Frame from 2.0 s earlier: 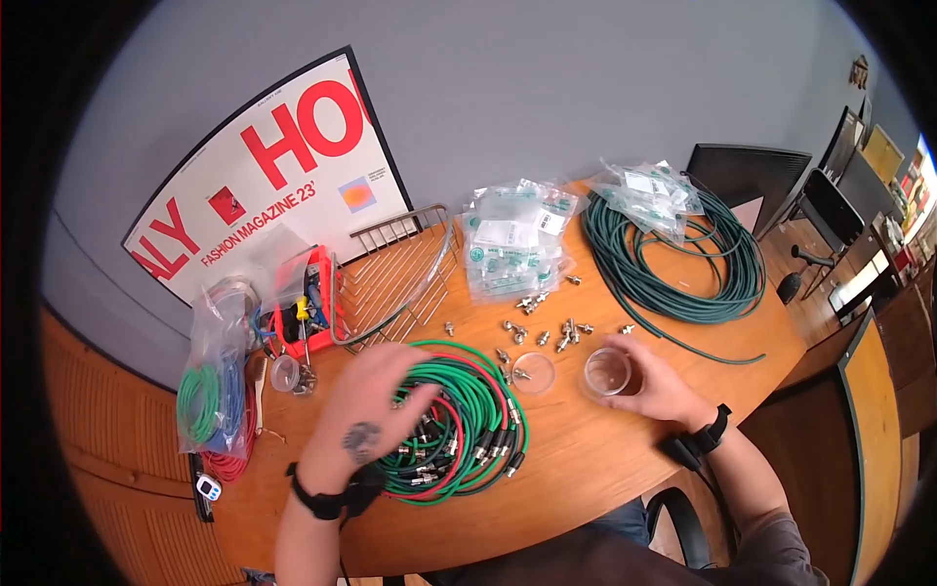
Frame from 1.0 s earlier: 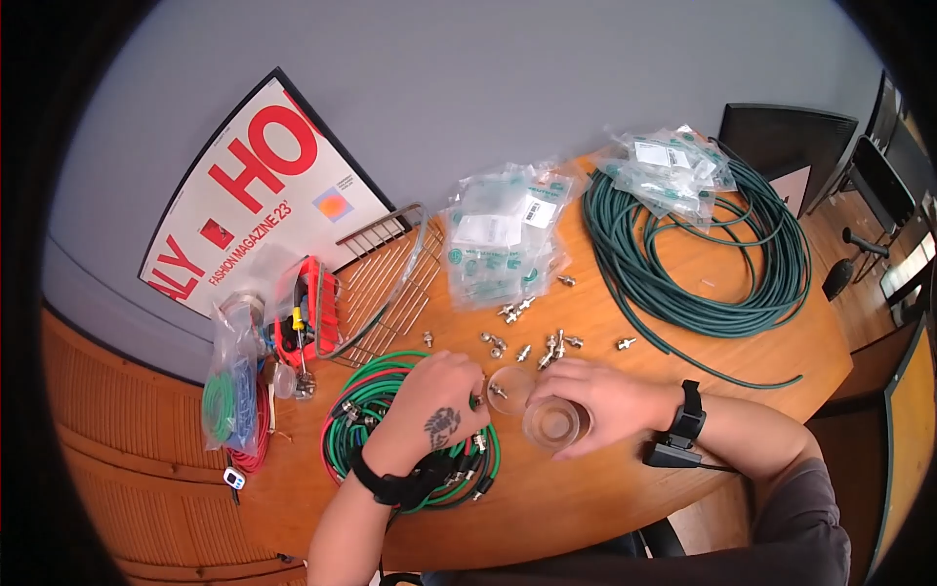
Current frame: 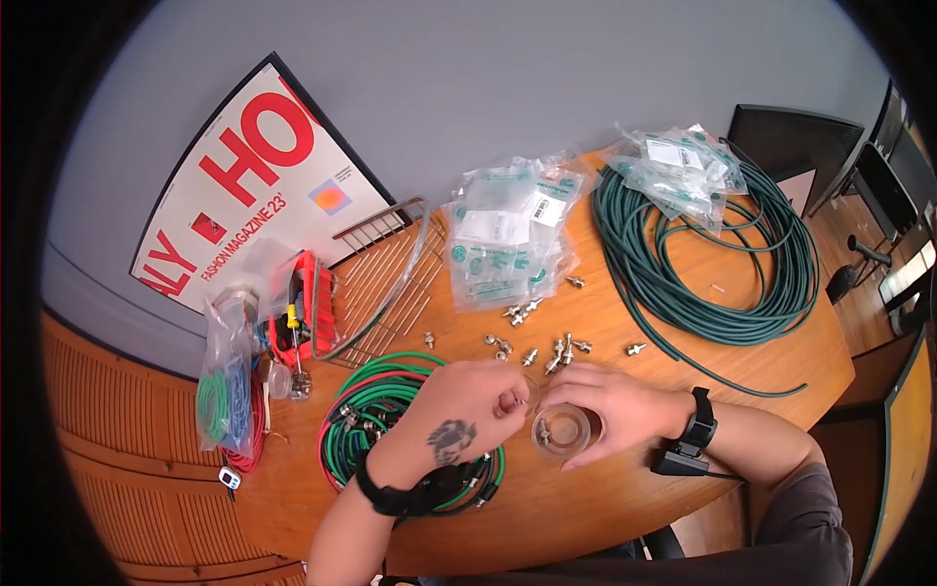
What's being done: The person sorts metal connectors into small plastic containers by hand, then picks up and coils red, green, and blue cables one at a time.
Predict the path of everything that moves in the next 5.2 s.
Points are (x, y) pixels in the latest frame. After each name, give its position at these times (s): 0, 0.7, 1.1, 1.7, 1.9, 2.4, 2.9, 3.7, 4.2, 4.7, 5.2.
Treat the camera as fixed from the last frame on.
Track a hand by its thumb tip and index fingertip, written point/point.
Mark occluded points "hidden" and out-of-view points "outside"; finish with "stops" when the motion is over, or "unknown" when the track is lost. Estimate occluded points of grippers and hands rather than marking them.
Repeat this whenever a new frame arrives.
clear plastic jar: (565, 429) (567, 447) (567, 435) (578, 415) (582, 399) (582, 387) (588, 382) stops
metal connector: (512, 311) (512, 311) (512, 311) (512, 311) (512, 311) (512, 311) (512, 311) (512, 311) (512, 311) (527, 325) (542, 341)
left hand: (514, 406)/(514, 402) (631, 342)/(639, 337) (558, 357)/(568, 347) (544, 371)/(551, 338) (541, 366)/(545, 342) (538, 351)/(537, 339) (555, 359)/(553, 343) (592, 377)/(591, 360) (544, 375)/(536, 359) (565, 348)/(565, 325) (542, 354)/(546, 338)
right hand: (568, 462)/(548, 410) (581, 478)/(542, 428) (576, 472)/(544, 419) (580, 450)/(569, 393) (583, 436)/(576, 377) (580, 425)/(577, 363) (586, 421)/(582, 361) (584, 421)/(581, 359) (586, 424)/(583, 363) (593, 428)/(591, 371) (589, 416)/(587, 363)

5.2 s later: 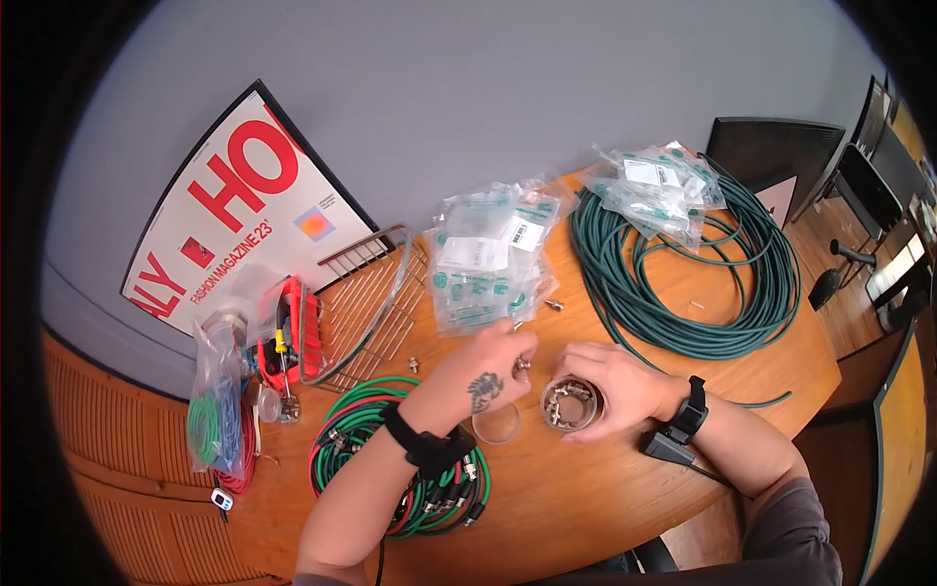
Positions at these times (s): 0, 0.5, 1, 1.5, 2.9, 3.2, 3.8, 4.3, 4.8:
clear plastic jar: (572, 404) (570, 396) (573, 385) (570, 388) (573, 378) (575, 376) (576, 366) (573, 377) (570, 384)
metal connector: (553, 305) (557, 305) (534, 324) hidden hidden hidden hidden hidden hidden
left hand: (522, 377)/(526, 362) (547, 338)/(561, 323) (540, 339)/(547, 321) (507, 348)/(513, 327) (535, 403)/(526, 395) (556, 376)/(546, 365) (597, 468)/(593, 457) (485, 369)/(486, 337) (478, 369)/(485, 357)
right hand: (569, 435)/(566, 385) (567, 431)/(563, 377) (566, 419)/(571, 364) (561, 422)/(565, 367) (565, 405)/(565, 352) (568, 403)/(563, 350) (572, 394)/(566, 339) (568, 406)/(559, 353) (566, 414)/(557, 358)

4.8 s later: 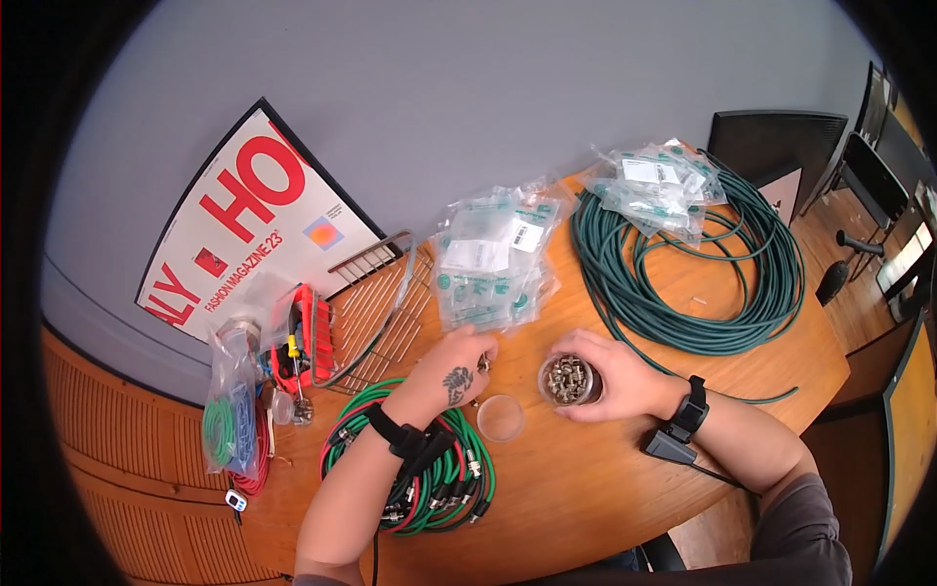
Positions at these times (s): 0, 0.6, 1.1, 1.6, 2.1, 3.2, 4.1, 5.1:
clear plastic jar: (570, 381) (568, 380) (568, 381) (565, 384) (566, 389) (555, 395) (545, 398) (384, 476)
clear round jar lid: (499, 418) (499, 418) (499, 418) (499, 418) (499, 418) (549, 395) (540, 398) (357, 468)
metal connector: (473, 399) (473, 399) (507, 377) hidden hidden hidden hidden hidden
left hand: (482, 369)/(489, 357) (469, 370)/(478, 356) (499, 386)/(502, 372) (421, 368)/(420, 351) (548, 386)/(549, 364) (562, 423)/(551, 381) (556, 429)/(549, 380) (334, 504)/(293, 435)
right hand: (566, 411)/(556, 356) (564, 411)/(555, 355) (562, 412)/(554, 357) (561, 415)/(552, 360) (561, 422)/(551, 365) (562, 435)/(544, 344) (551, 437)/(541, 332) (371, 519)/(354, 446)

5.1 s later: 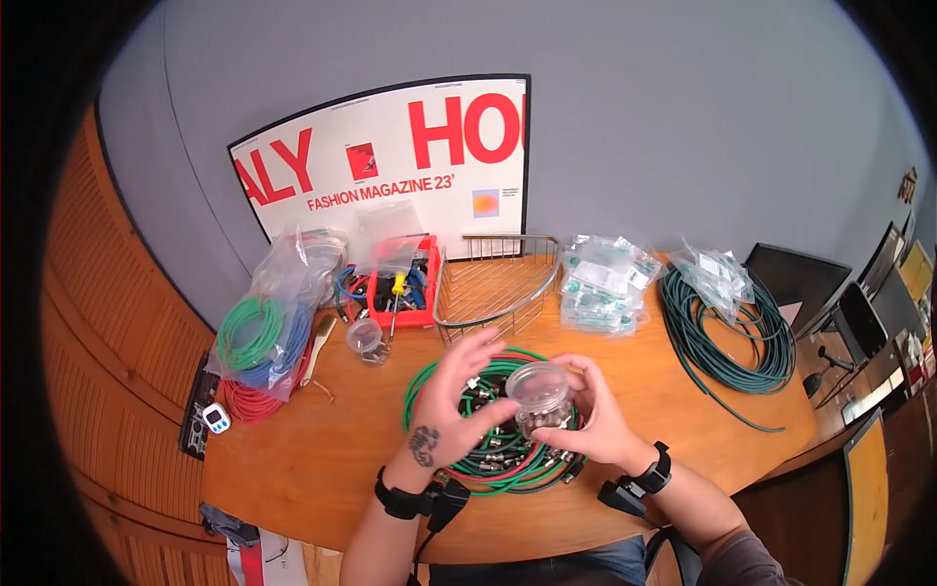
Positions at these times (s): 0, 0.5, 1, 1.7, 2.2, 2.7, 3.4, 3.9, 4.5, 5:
clear plastic jar: (543, 406) (510, 399) (494, 409) (395, 359) (414, 335) stops
clear round jar lid: (537, 387) (501, 388) (482, 399) (392, 354) (412, 328) stops
short red cable with connectors: (501, 476) (501, 476) (501, 476) (501, 476) (501, 476) (501, 476) (501, 476) (501, 476) (485, 442) (466, 460)
left hand: (522, 411)/(496, 335) (502, 416)/(481, 348) (487, 423)/(460, 357) (415, 364)/(381, 338) (412, 359)/(406, 344) (408, 368)/(417, 372) (409, 366)/(417, 369) (411, 364)/(417, 369) (436, 394)/(424, 395) (368, 361)/(383, 358)
right hand: (538, 438)/(551, 362) (506, 434)/(524, 370) (495, 443)/(505, 365) (584, 351)/(579, 340) (615, 361)/(607, 357) (565, 392)/(569, 386) (580, 372)/(575, 378) (581, 373)/(576, 379) (578, 372)/(573, 378) (587, 372)/(583, 366)

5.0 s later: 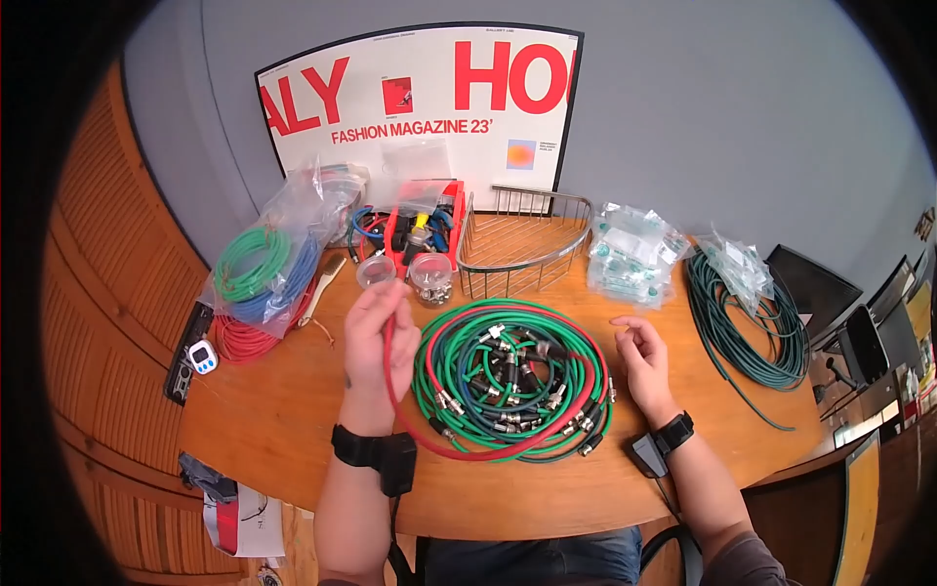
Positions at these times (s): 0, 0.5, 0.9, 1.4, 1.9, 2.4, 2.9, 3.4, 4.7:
short red cable with connectors: (490, 410) (556, 386) (598, 389) (596, 352) (578, 337) (567, 347) (570, 350) (567, 357) (579, 375)
left hand: (385, 287)/(403, 286) (498, 334)/(506, 342) (527, 364)/(532, 359) (529, 362)/(525, 348) (546, 372)/(542, 360) (545, 372)/(554, 359) (546, 368)/(552, 365) (543, 370)/(547, 382) (556, 388)/(557, 383)
right hand: (616, 336)/(612, 329) (593, 363)/(598, 324) (628, 342)/(600, 334) (594, 389)/(576, 358) (600, 375)/(574, 367) (598, 373)/(585, 342) (613, 358)/(609, 320) (623, 369)/(622, 322) (606, 373)/(606, 353)

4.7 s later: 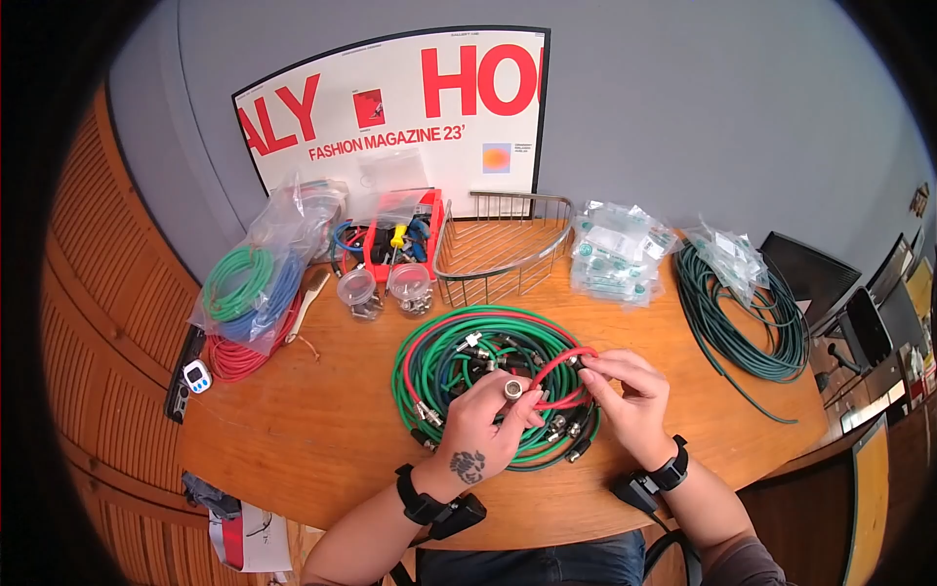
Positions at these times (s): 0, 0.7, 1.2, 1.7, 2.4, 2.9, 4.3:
short red cable with connectors: (561, 379) (573, 382) (584, 391) (574, 405) (559, 397) (546, 398) (650, 345)
left hand: (531, 395)/(533, 390) (531, 386)/(546, 387) (544, 400)/(563, 392) (533, 394)/(534, 370) (544, 410)/(539, 366) (521, 388)/(515, 358) (425, 338)/(414, 336)
right hand: (586, 377)/(583, 356) (568, 404)/(591, 336) (593, 380)/(608, 349) (602, 396)/(595, 379) (582, 387)/(573, 356) (545, 447)/(552, 352) (668, 327)/(665, 320)

